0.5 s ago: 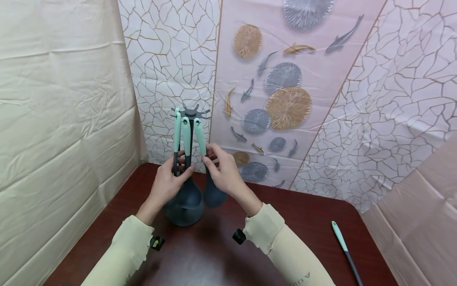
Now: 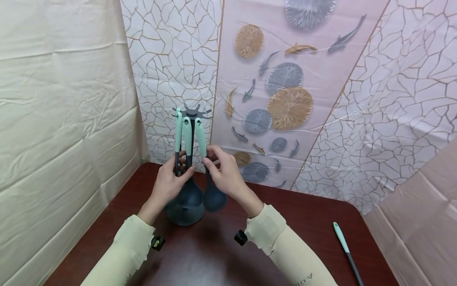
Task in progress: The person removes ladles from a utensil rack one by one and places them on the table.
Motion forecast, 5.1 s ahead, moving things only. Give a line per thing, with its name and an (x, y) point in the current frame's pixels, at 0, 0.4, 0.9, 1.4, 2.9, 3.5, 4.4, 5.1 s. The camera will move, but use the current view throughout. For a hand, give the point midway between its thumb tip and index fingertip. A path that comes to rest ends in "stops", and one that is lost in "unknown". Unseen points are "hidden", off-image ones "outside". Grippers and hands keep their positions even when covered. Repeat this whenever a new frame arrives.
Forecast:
shallow ladle with mint handle: (206, 163) (206, 165) (205, 167) (206, 167) (218, 164) (231, 162) (242, 162) (256, 165)
right hand: (207, 155) (208, 157) (207, 159) (208, 158) (220, 154) (234, 151) (247, 151) (262, 151)

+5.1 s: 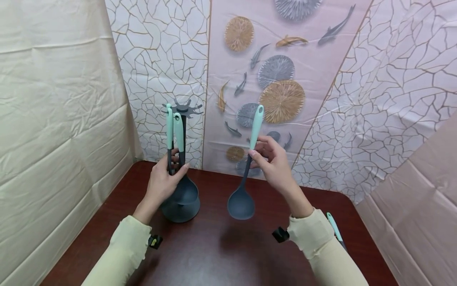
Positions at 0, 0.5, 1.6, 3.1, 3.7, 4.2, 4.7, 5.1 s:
shallow ladle with mint handle: (249, 160) (261, 160) (287, 167) (305, 182) (309, 187) (311, 194) (312, 202) (312, 210)
right hand: (254, 146) (266, 145) (294, 153) (312, 165) (315, 170) (316, 177) (315, 184) (313, 191)

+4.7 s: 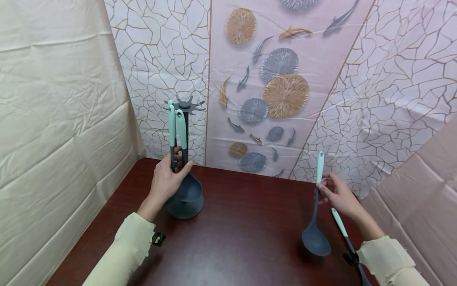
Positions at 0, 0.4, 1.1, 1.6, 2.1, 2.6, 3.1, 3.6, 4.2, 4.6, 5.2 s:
shallow ladle with mint handle: (316, 199) (316, 206) (316, 220) (318, 227) (317, 233) (318, 237) (318, 241) stops
right hand: (320, 180) (318, 187) (316, 202) (318, 209) (317, 214) (317, 219) (317, 223) stops

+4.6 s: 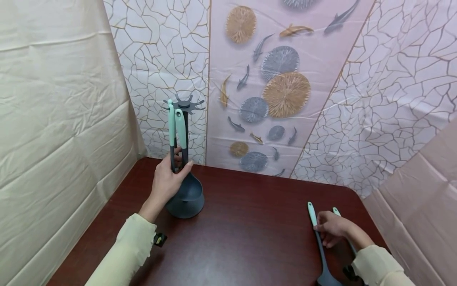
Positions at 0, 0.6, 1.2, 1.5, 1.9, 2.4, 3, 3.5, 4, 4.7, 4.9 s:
left hand: (192, 154) (192, 154) (189, 149) (184, 146) (180, 145) (176, 139) (181, 139) (189, 146) stops
right hand: (319, 225) (319, 225) (321, 221) (321, 207) (316, 195) (320, 187) (321, 182) (320, 182) (311, 182) (302, 181) (298, 181)

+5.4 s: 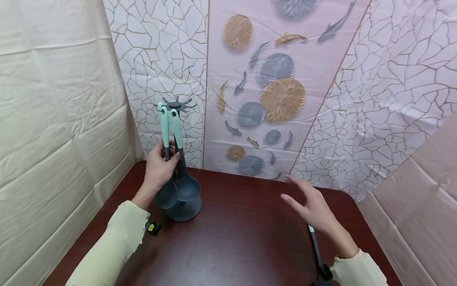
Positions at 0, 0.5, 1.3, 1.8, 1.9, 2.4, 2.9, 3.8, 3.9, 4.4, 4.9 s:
dark ladle with mint handle: (181, 154) (192, 153) stops
deep ladle with mint handle: (167, 155) (178, 158) (181, 158) stops
right hand: (288, 185) (281, 182) (257, 169) (244, 168) (243, 168) (236, 168) (229, 165) (217, 150) (215, 148) (205, 129) (199, 121)

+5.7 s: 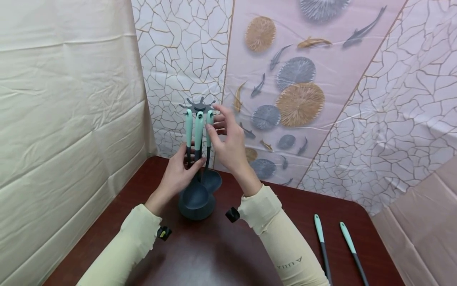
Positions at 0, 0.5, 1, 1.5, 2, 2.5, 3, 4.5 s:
dark ladle with mint handle: (208, 153) (209, 152) (214, 153) (215, 158) (217, 159) (218, 159) (219, 161) (226, 161)
right hand: (215, 116) (214, 118) (215, 119) (217, 120) (219, 120) (220, 120) (220, 120) (230, 121)

